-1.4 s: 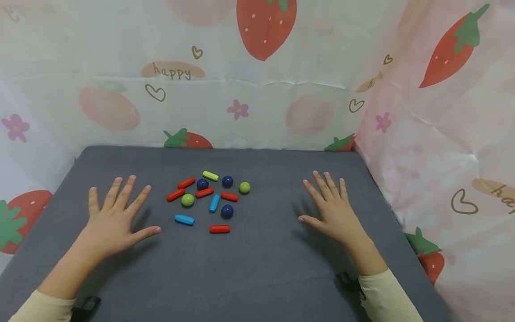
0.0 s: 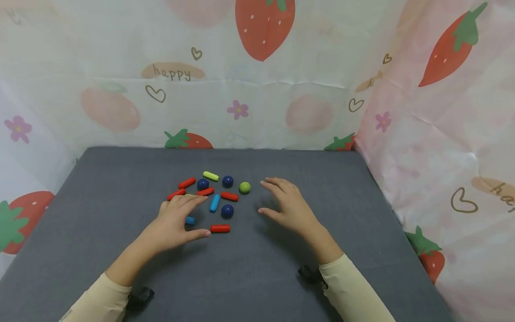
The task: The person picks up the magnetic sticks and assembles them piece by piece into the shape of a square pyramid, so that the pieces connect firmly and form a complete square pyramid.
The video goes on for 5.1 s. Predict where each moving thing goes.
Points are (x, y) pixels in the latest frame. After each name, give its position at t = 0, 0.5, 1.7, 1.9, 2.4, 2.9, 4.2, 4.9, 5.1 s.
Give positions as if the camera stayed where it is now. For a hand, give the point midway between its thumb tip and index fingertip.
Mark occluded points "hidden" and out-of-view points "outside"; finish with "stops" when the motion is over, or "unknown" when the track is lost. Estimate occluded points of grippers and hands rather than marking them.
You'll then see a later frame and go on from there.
red magnetic stick: (220, 229) (220, 229) (220, 229) (220, 229) (220, 227) (222, 222) (236, 219) (242, 217) (242, 217)
dark blue magnetic ball: (228, 211) (228, 211) (228, 211) (227, 211) (230, 212) (241, 216) (252, 218) (256, 219) (258, 218)
left hand: (210, 211) (216, 215) (219, 222) (219, 224) (219, 223) (221, 219) (234, 216) (238, 191) (241, 185)
right hand: (258, 194) (241, 196) (225, 206) (225, 207) (228, 208) (237, 211) (247, 214) (251, 214) (252, 214)

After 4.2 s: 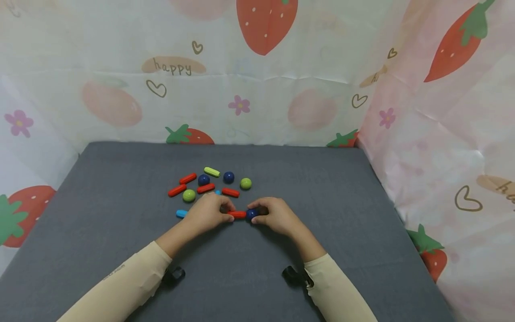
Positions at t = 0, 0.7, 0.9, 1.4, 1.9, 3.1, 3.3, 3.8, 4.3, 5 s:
green magnetic ball: (245, 183) (245, 183) (245, 183) (245, 183) (246, 183) (227, 197) (226, 201) (227, 211) stops
left hand: (234, 212) (239, 187) (242, 182) (245, 180) (248, 182) (229, 196) (227, 200) (228, 208) stops

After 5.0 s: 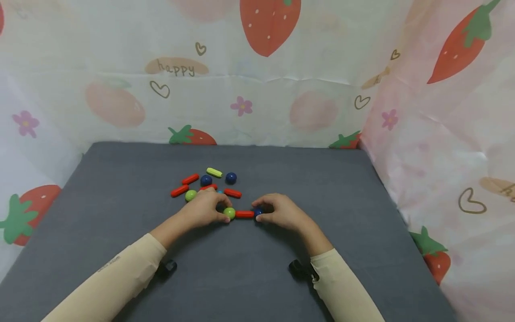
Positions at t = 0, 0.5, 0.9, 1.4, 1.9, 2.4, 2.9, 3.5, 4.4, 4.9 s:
red magnetic stick: (245, 215) (245, 214) (244, 213) (244, 214) (245, 213) (253, 211) (262, 209) (267, 207) stops
dark blue magnetic ball: (259, 214) hidden hidden hidden hidden hidden hidden hidden (277, 221) (276, 221)
green magnetic ball: (229, 213) (230, 212) (231, 211) (231, 211) (232, 210) (242, 207) (252, 202) (261, 199) stops
light blue magnetic stick: (192, 217) (192, 217) (192, 217) (192, 217) (192, 217) (192, 217) (192, 217) (189, 214) (210, 205) (236, 195)
left hand: (230, 211) (232, 211) (233, 210) (232, 208) (222, 206) (204, 204) (194, 207) (194, 211) (214, 203) (237, 196)
right hand: (251, 208) (241, 208) (240, 210) (240, 210) (241, 210) (249, 208) (258, 207) (264, 204) stops

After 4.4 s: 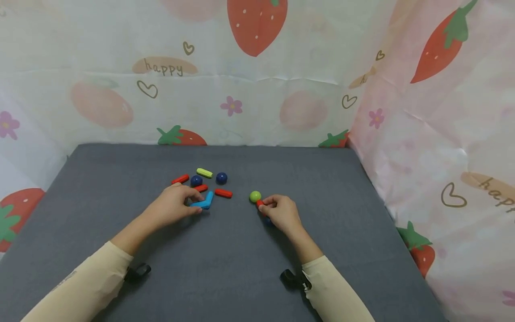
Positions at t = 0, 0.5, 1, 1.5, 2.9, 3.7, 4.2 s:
dark blue magnetic ball: (268, 220) (267, 221) (267, 221) (266, 222) (263, 228) stops
light blue magnetic stick: (200, 205) (227, 195) (236, 197) (241, 199) (245, 200) stops
left hand: (204, 204) (228, 196) (236, 196) (241, 198) (244, 199) (245, 199) (228, 194)
right hand: (258, 203) (258, 203) (258, 204) (257, 205) (257, 192) (253, 195) (254, 195)

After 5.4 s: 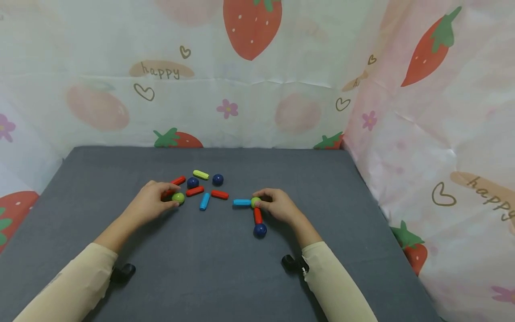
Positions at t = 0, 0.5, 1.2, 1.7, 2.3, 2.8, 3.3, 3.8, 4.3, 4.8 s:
red magnetic stick: (257, 216) (257, 216) (257, 216) (257, 216) (257, 216) (257, 216) (257, 216) (258, 221) (261, 225) (262, 227)
dark blue magnetic ball: (260, 231) (260, 231) (260, 231) (260, 231) (260, 231) (260, 231) (260, 231) (257, 237) (255, 239) (254, 241)
green magnetic ball: (256, 202) (256, 203) (256, 203) (256, 203) (256, 203) (256, 203) (256, 204) (260, 208) (267, 212) (269, 214)
light blue magnetic stick: (242, 202) (242, 202) (242, 202) (242, 202) (242, 202) (242, 202) (242, 202) (245, 206) (254, 206) (256, 208)
green magnetic ball: (178, 199) (179, 199) (191, 198) (213, 200) (223, 204) (227, 206) (227, 205) (231, 204) (241, 201) (243, 202)
left hand: (183, 194) (183, 196) (196, 196) (216, 199) (226, 202) (229, 204) (230, 204) (227, 200) (212, 198) (208, 200)
right hand: (251, 197) (251, 197) (251, 197) (251, 198) (251, 197) (251, 198) (251, 199) (254, 202) (261, 207) (264, 210)

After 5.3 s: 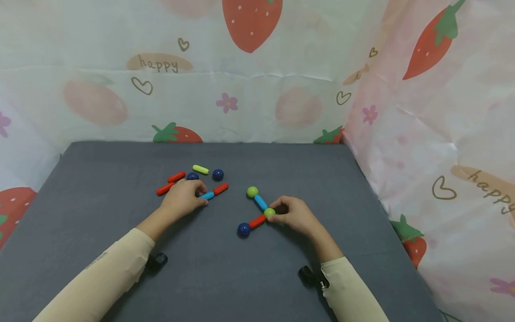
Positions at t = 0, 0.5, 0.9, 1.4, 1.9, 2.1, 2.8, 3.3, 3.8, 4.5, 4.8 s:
light blue magnetic stick: (206, 196) (206, 195) (205, 196) (209, 202) (209, 204) (207, 203) (203, 193) (209, 186) (225, 183) (240, 190) (245, 193)
red magnetic stick: (220, 189) (218, 187) (216, 190) (226, 200) (225, 200) (222, 201) stops
left hand: (209, 195) (206, 195) (205, 196) (210, 201) (210, 202) (208, 202) (206, 193) (213, 186) (227, 183) (242, 189) (245, 191)

